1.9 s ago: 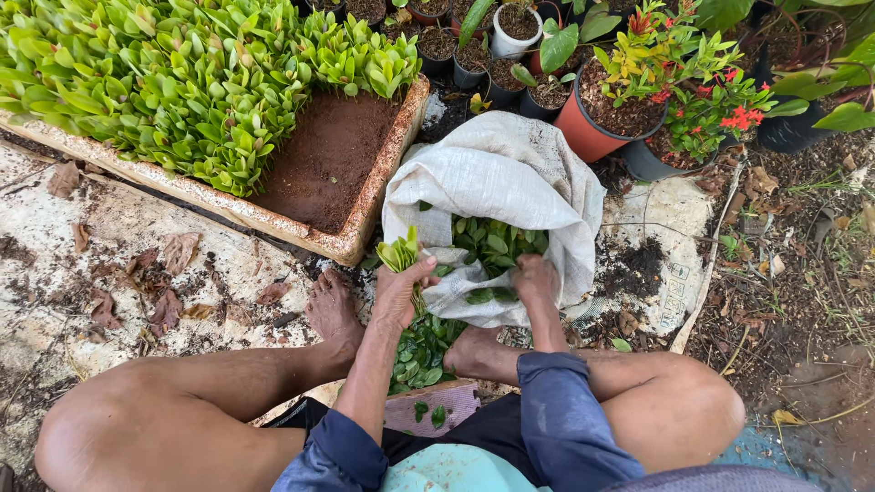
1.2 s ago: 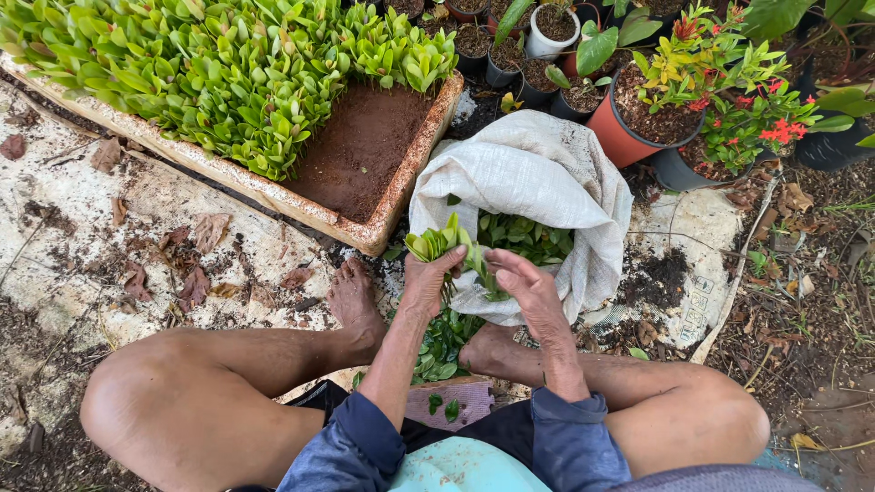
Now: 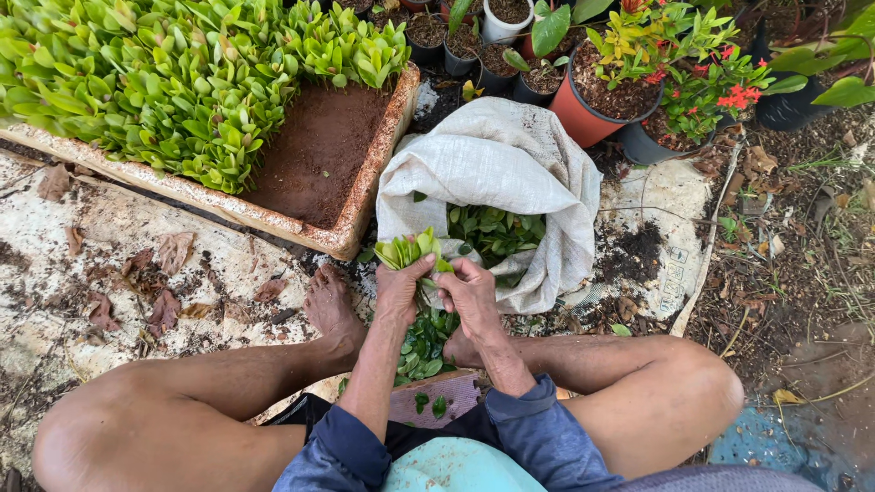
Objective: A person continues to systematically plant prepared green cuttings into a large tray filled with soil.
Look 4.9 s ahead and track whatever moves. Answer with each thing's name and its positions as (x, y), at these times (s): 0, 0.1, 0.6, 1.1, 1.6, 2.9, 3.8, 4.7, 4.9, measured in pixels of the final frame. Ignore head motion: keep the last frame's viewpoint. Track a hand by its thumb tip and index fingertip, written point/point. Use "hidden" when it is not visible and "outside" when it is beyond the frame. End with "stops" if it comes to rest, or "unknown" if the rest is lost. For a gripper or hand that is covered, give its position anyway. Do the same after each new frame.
bunch of green leafy cuttings: (410, 254) (404, 253) (348, 232) (392, 250) (417, 254) (412, 260) stops
left hand: (438, 256)/(418, 240) (432, 249)/(407, 235) (377, 222)/(357, 219) (413, 241)/(416, 228) (443, 259)/(434, 249) (446, 268)/(434, 260) (445, 268)/(437, 262) (440, 269)/(431, 263) (446, 273)/(435, 265)
right hand: (436, 278)/(439, 275) (434, 279)/(439, 278) (414, 326)/(422, 323) (463, 263)/(453, 258) (446, 258)/(451, 256) (448, 263)/(445, 269) (451, 258)/(452, 253) (446, 263)/(448, 262) (458, 259)/(453, 266)

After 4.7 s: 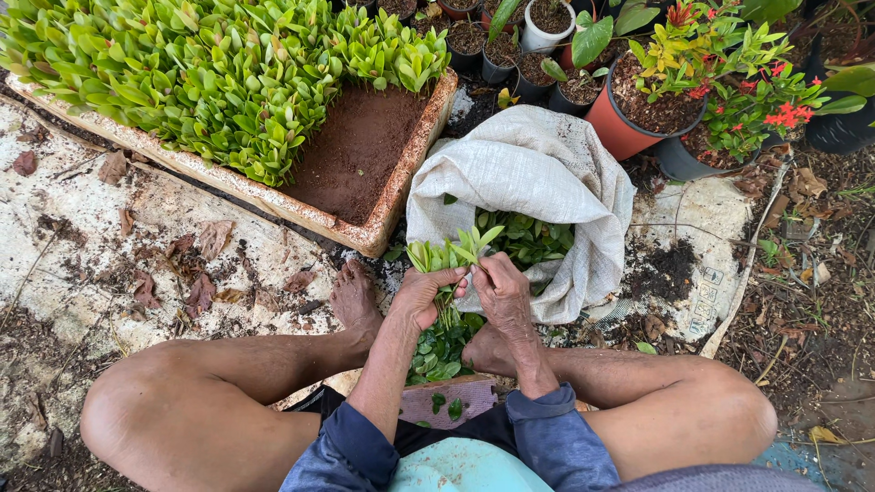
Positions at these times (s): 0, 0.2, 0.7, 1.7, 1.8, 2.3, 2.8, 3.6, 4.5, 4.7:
bunch of green leafy cuttings: (437, 258) (440, 261) (433, 259) (423, 258) (424, 258) (413, 256) (418, 250) (441, 258) (419, 251) (386, 238)
left hand: (467, 272)/(458, 266) (473, 276)/(462, 268) (468, 268)/(456, 259) (456, 270)/(446, 259) (459, 271)/(447, 257) (436, 255)/(430, 255) (450, 254)/(435, 244) (473, 262)/(462, 246) (456, 253)/(435, 245) (417, 242)/(396, 231)
right hand: (474, 267)/(475, 266) (486, 264)/(481, 270) (482, 263)/(481, 262) (496, 274)/(486, 273) (487, 283)/(485, 279) (460, 276)/(449, 271) (525, 246)/(526, 241) (463, 270)/(472, 266) (452, 277)/(456, 276) (457, 291)/(463, 293)

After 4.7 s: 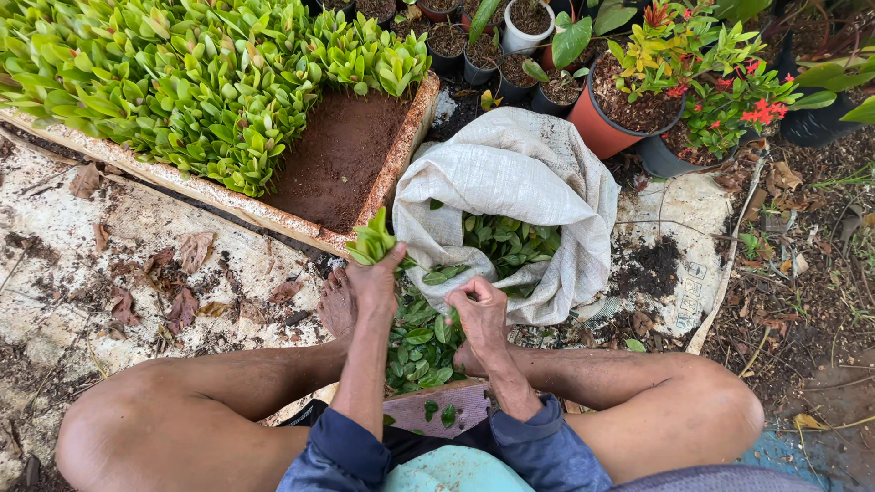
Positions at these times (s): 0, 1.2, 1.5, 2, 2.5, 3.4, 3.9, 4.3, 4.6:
bunch of green leafy cuttings: (373, 245) (354, 240) (387, 247) (398, 251) (426, 249) (425, 257) (358, 237) (418, 253) (442, 252)
left hand: (405, 247)/(384, 237) (384, 234)/(374, 229) (420, 245)/(410, 241) (431, 250)/(421, 253) (456, 251)/(446, 239) (460, 267)/(446, 251) (390, 234)/(369, 222) (452, 263)/(432, 241) (464, 270)/(455, 245)
right hand: (447, 296)/(453, 298) (440, 295)/(450, 284) (481, 245)/(484, 236) (474, 239)/(483, 228) (480, 285)/(484, 273) (447, 278)/(450, 278) (433, 309)/(437, 311) (493, 249)/(489, 239) (500, 271)/(490, 265)

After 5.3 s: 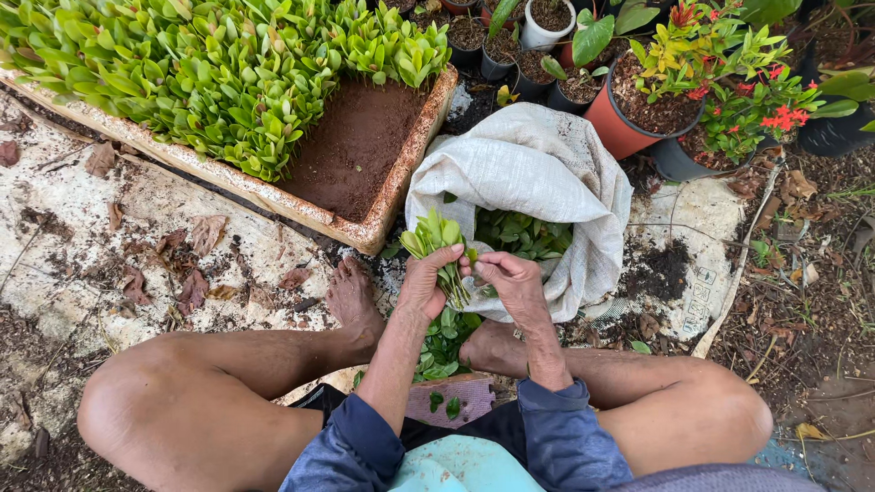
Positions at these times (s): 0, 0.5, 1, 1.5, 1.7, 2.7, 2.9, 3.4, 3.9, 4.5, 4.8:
bunch of green leafy cuttings: (435, 242) (456, 251) (427, 241) (436, 248) (427, 251) (410, 238) (420, 238) (433, 240) (435, 241) (425, 247) (408, 237)
left hand: (463, 250)/(457, 243) (491, 269)/(477, 248) (461, 246)/(444, 234) (461, 253)/(450, 241) (462, 255)/(449, 243) (447, 241)/(430, 239) (450, 241)/(442, 244) (465, 249)/(450, 235) (466, 249)/(452, 237) (463, 257)/(445, 247) (445, 244)/(422, 234)
right hand: (474, 265)/(475, 257) (483, 251)/(482, 244) (482, 267)/(481, 255) (468, 261)/(471, 256) (459, 266)/(458, 265) (502, 250)/(505, 261) (505, 268)/(508, 248) (494, 259)/(477, 255) (467, 271)/(471, 256) (462, 278)/(462, 272) (454, 287)/(453, 285)

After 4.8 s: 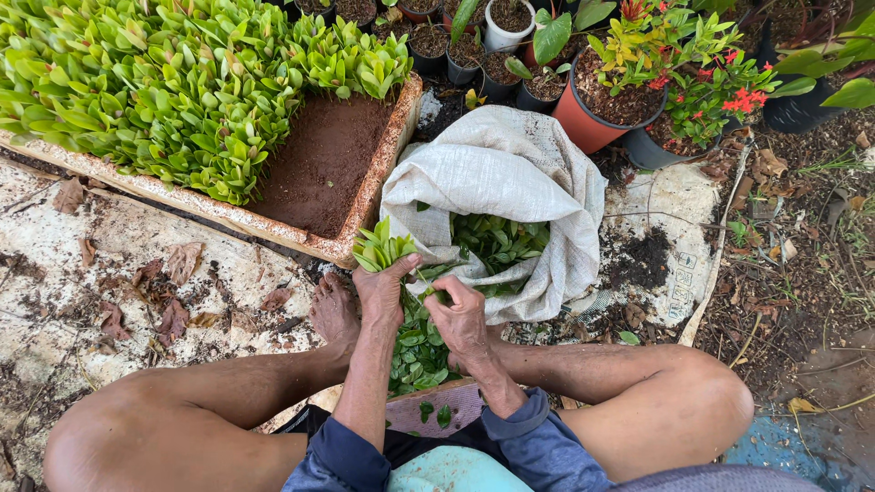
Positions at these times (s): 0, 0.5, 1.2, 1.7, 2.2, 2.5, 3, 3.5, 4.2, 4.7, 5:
bunch of green leafy cuttings: (384, 250) (358, 243) (419, 257) (408, 257) (409, 256) (418, 255) (445, 258) (433, 255) (431, 258) (402, 261) (388, 261)
left hand: (422, 254)/(398, 245) (389, 246)/(370, 233) (446, 269)/(436, 255) (438, 262)/(429, 257) (447, 265)/(429, 258) (452, 262)/(439, 256) (478, 273)/(465, 258) (466, 268)/(450, 252) (459, 266)/(447, 252) (437, 266)/(423, 255) (425, 266)/(407, 254)
right hand: (434, 296)/(433, 294) (498, 236)/(495, 228) (484, 258)/(488, 238) (511, 261)/(511, 250) (508, 269)/(510, 257) (511, 262)/(511, 244) (484, 258)/(489, 228) (471, 273)/(478, 252) (452, 271)/(460, 266) (434, 275)/(435, 272) (433, 287)/(436, 289)

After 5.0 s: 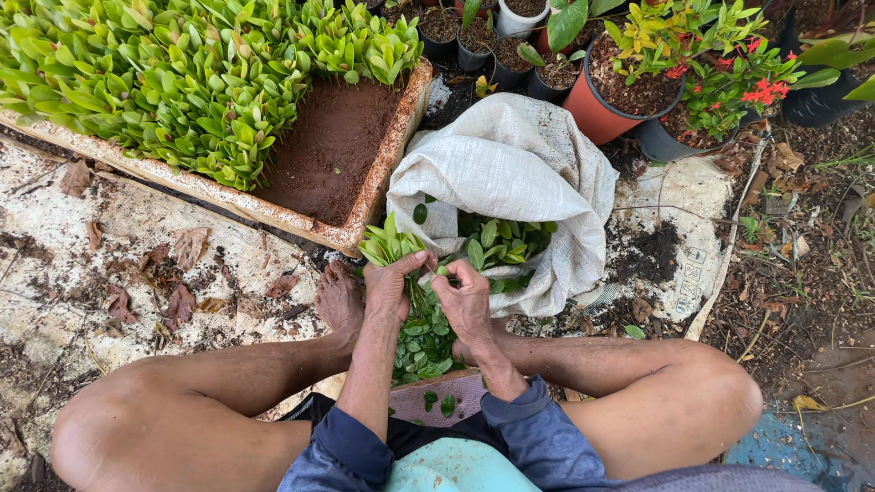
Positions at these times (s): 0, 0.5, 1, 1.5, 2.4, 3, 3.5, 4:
bunch of green leafy cuttings: (392, 249) (389, 238) (420, 242) (431, 249) (402, 244) (402, 231) (469, 242) (434, 240)
left hand: (429, 255)/(412, 242) (424, 243)/(405, 231) (457, 250)/(445, 239) (468, 256)/(454, 238) (439, 249)/(414, 235) (441, 245)/(418, 221) (491, 274)/(477, 234) (466, 247)/(442, 229)
right hand: (437, 276)/(440, 279) (468, 263)/(487, 249) (477, 275)/(476, 266) (460, 273)/(459, 277) (445, 283)/(445, 283) (501, 261)/(509, 236) (489, 260)/(495, 216) (456, 278)/(472, 266)

